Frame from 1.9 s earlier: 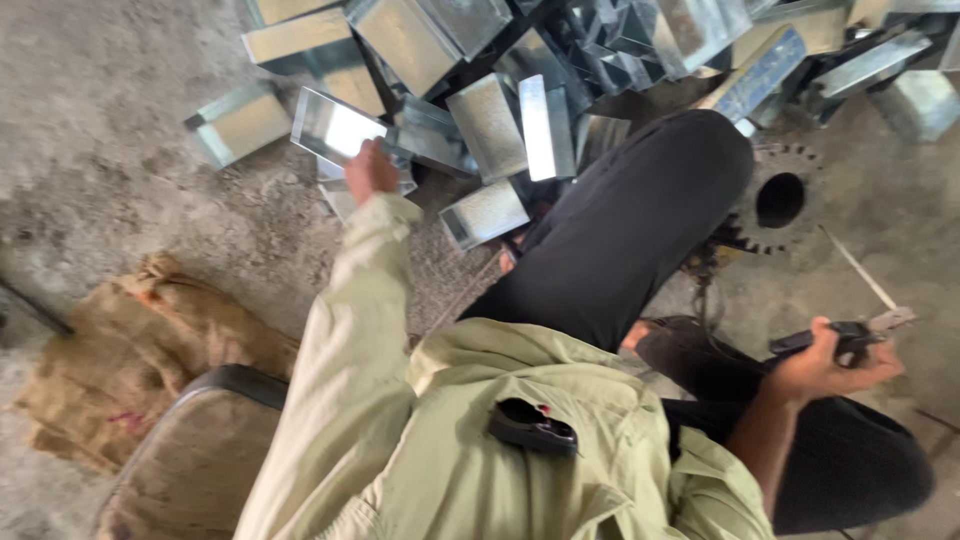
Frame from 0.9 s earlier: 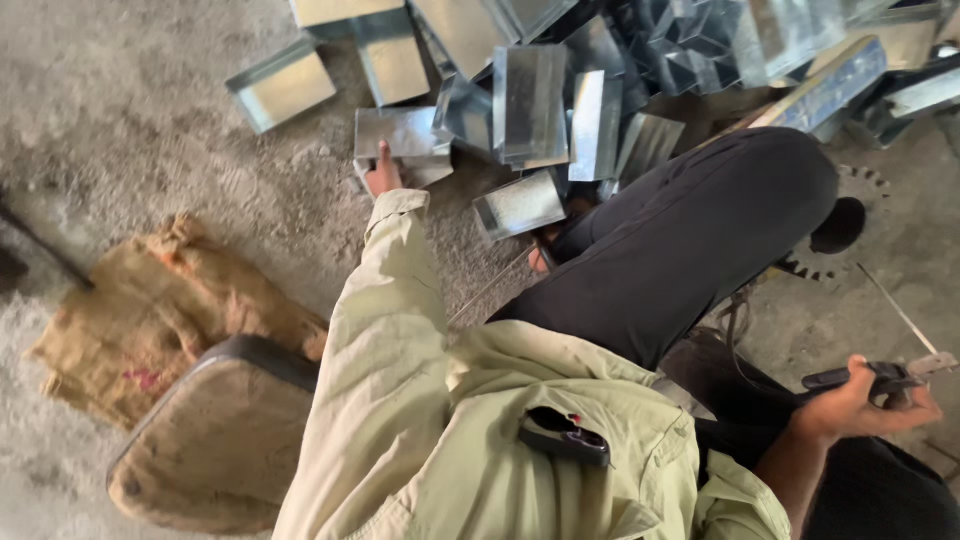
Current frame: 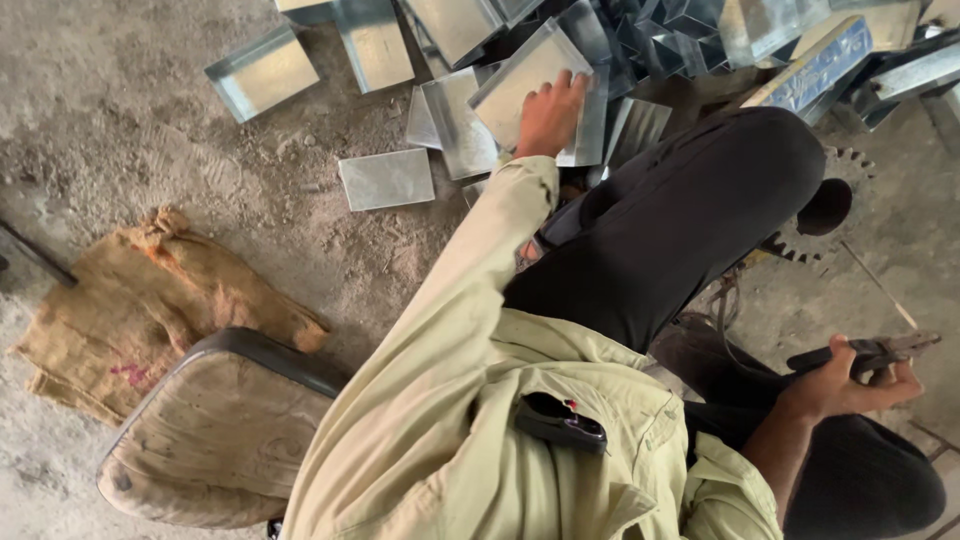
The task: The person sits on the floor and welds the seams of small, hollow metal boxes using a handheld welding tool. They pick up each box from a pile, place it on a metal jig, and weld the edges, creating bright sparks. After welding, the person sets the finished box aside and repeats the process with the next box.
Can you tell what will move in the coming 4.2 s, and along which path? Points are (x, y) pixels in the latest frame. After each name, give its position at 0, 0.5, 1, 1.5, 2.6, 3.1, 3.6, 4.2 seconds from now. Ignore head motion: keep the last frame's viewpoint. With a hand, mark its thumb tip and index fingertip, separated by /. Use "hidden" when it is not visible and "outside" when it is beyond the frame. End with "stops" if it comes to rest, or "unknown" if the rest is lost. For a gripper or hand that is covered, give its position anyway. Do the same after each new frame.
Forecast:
welding electrode holder: (866, 353) (868, 355) (866, 354) (876, 359) (862, 372) (866, 374) (875, 378) (865, 378)
hollow sheet metal box: (530, 84) (459, 91) stops
hollow sheet metal box: (386, 179) (386, 170) (386, 181) (489, 76) (505, 58) stops
hollow sheet metal box: (262, 72) (262, 72) (262, 72) (262, 72) (312, 142) (551, 91) (582, 128) (582, 128)
hollow sheet metal box: (307, 8) (307, 8) (307, 8) (307, 8) (307, 8) (307, 8) outside (314, 70)
left hand: (572, 100)/(582, 77) (423, 153)/(384, 122) (381, 214)/(354, 183) (519, 151)/(466, 85) (341, 149)/(335, 142) (600, 138)/(604, 128) outside (322, 123)/(304, 107)
right hand: (838, 354)/(885, 362) (852, 351)/(894, 361) (844, 350)/(892, 358) (857, 354)/(905, 363) (855, 367)/(899, 370) (856, 369)/(888, 378) (855, 364)/(900, 385) (855, 372)/(894, 382)

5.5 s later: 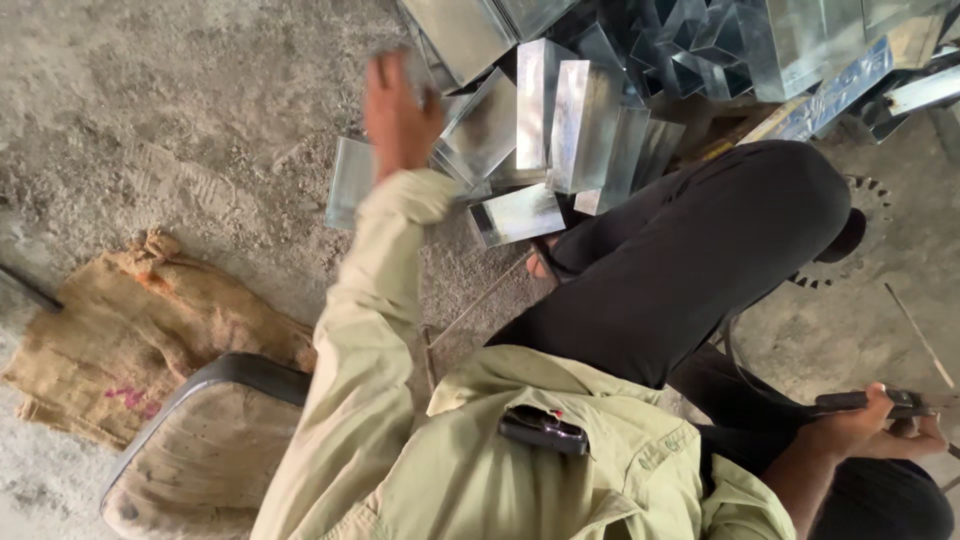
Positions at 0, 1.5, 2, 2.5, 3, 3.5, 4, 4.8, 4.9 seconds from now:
welding electrode holder: (882, 403) (876, 412) (829, 423) (814, 432) (838, 448) (833, 425) (825, 409) (863, 413) (862, 412)
hollow sheet metal box: (353, 183) (295, 202) (471, 176) (561, 149) (592, 162) outside (858, 277) stops
left hand: (423, 84)/(401, 47) (310, 221)/(310, 220) (440, 205)/(433, 204) (525, 170)/(502, 165) (503, 173)/(501, 159) (823, 215)/(903, 194) (782, 257)/(831, 227) (784, 225)/(835, 226) (785, 225)/(837, 227)
right hand: (883, 389)/(920, 409) (876, 403)/(908, 415) (869, 424)/(871, 412) (833, 433)/(841, 421) (866, 462)/(855, 440) (841, 429)/(833, 417) (828, 405)/(832, 403) (830, 392)/(889, 422) (830, 394)/(885, 421)

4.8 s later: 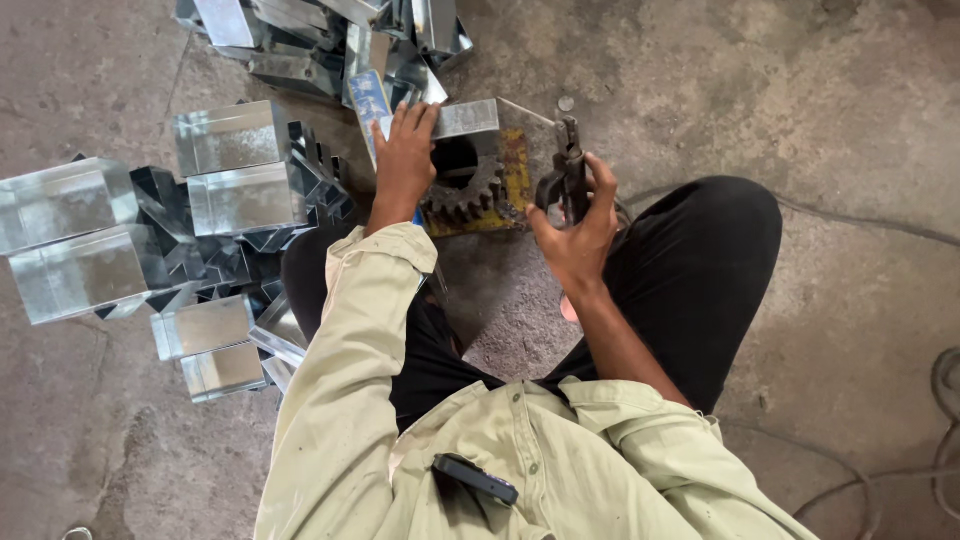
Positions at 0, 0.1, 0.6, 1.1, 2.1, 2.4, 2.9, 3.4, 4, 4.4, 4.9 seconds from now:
left hand: (426, 148)/(435, 104) (424, 148)/(433, 105) (424, 151)/(436, 107) (415, 151)/(418, 128) (412, 150)/(419, 136) (409, 147)/(419, 134) (411, 146)/(421, 135) (410, 149)/(419, 137) (409, 151)/(421, 135) (412, 148)/(420, 137) (454, 165)/(434, 108)
right hand: (533, 204)/(586, 156) (535, 205)/(587, 157) (531, 205)/(586, 161) (535, 204)/(589, 160) (538, 203)/(593, 156) (540, 206)/(588, 158) (548, 199)/(608, 158) (540, 205)/(598, 157) (538, 203)/(587, 161) (546, 201)/(605, 160) (540, 205)/(607, 163)

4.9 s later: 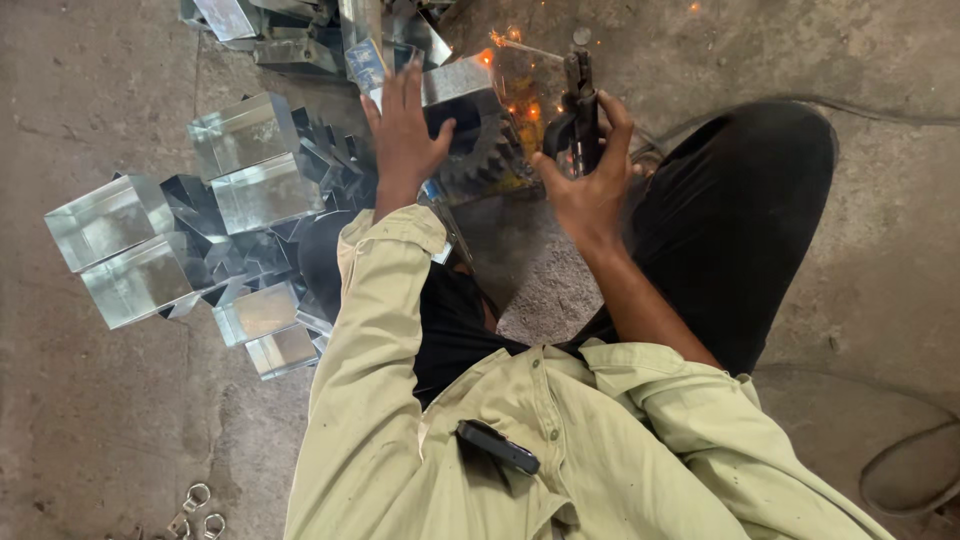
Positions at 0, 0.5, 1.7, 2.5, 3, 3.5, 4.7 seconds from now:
welding electrode holder: (579, 112) (594, 115) (605, 137) (600, 140) (564, 141) stops
hollow sheet metal box: (447, 83) (455, 100) (432, 62) (421, 74) (439, 87) (439, 88) (428, 94)
left hand: (448, 124)/(414, 66) (426, 124)/(424, 80) (401, 113)/(365, 71) (403, 109)/(389, 65) (413, 116)/(412, 71) (411, 119)/(408, 62) (371, 103)/(352, 55)
right hand: (537, 156)/(604, 93) (550, 152)/(619, 96) (564, 156)/(624, 114) (558, 156)/(624, 114) (524, 166)/(565, 116) (527, 170)/(568, 117) (527, 169)/(559, 124)

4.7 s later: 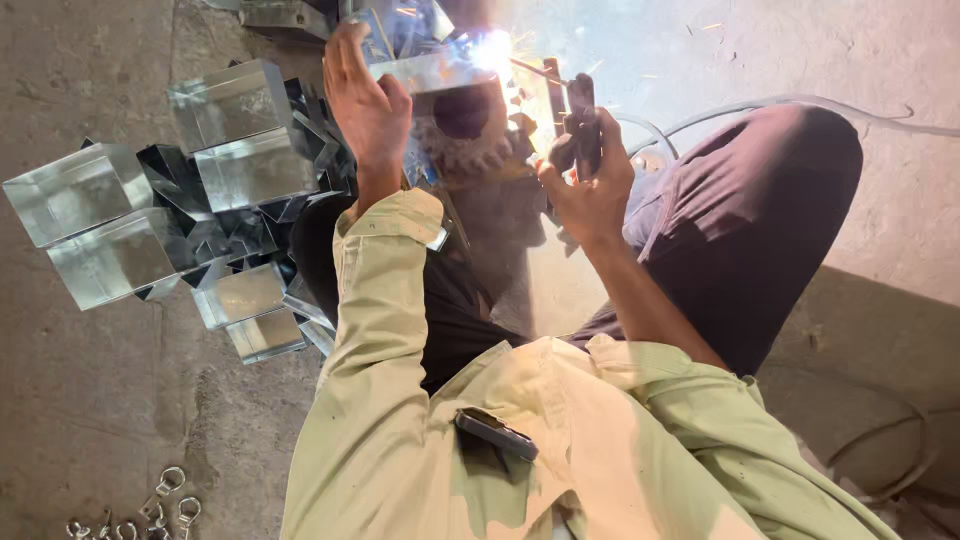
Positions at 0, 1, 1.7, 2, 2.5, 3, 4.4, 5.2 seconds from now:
welding electrode holder: (582, 132) (611, 126) (574, 140) (573, 141) (571, 138) (570, 136) (600, 130) (600, 138)
hollow sheet metal box: (438, 72) (416, 52) (428, 55) (430, 56) (426, 52) (422, 48) (476, 79) (462, 79)
left hand: (376, 78)/(360, 24) (430, 46)/(403, 62) (427, 57)/(430, 74) (428, 63)/(429, 80) (398, 67)/(411, 83) (386, 71)/(402, 81) (446, 81)/(464, 56) (380, 54)/(382, 19)
right hand: (542, 159)/(578, 114) (562, 148)/(619, 104) (540, 166)/(580, 117) (539, 169)/(579, 113) (541, 164)/(576, 113) (547, 168)/(582, 118) (557, 158)/(601, 112) (561, 166)/(591, 127)

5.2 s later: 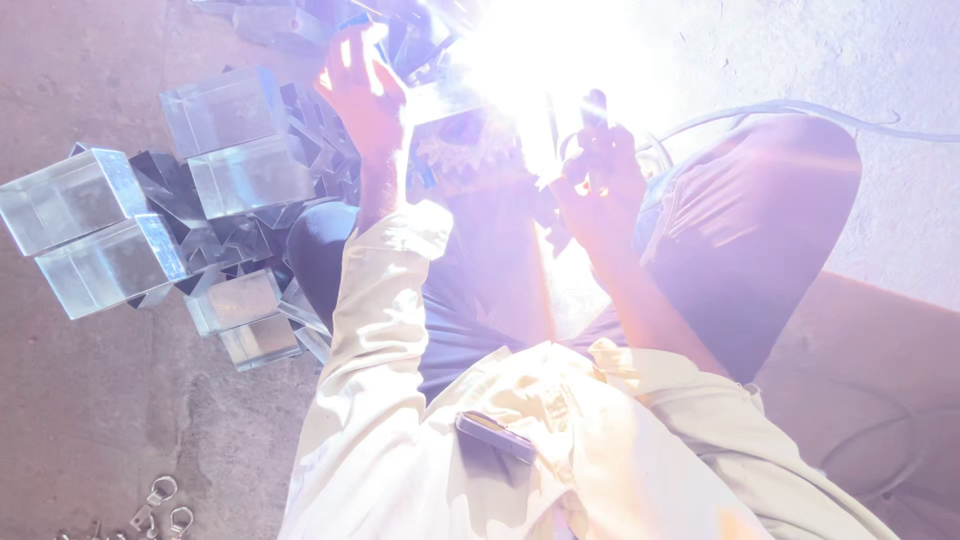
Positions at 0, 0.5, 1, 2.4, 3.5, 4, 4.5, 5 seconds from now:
welding electrode holder: (594, 147) (594, 146) (606, 140) (574, 139) (580, 139) (580, 134) (594, 130) (590, 132)
hollow sheet metal box: (453, 93) (453, 93) (453, 93) (429, 59) (431, 57) (427, 58) (432, 55) (427, 62)
left hand: (375, 62)/(377, 29) (366, 57)/(371, 29) (486, 113)/(452, 47) (423, 67)/(429, 84) (423, 66)/(429, 85) (424, 65)/(424, 78) (424, 61)/(429, 81) (421, 68)/(431, 77)
right hand: (556, 174)/(585, 136) (559, 175)/(592, 129) (566, 161)/(608, 124) (538, 165)/(579, 111) (542, 160)/(584, 107) (543, 164)/(562, 144) (551, 155)/(590, 120) (550, 157)/(590, 109)

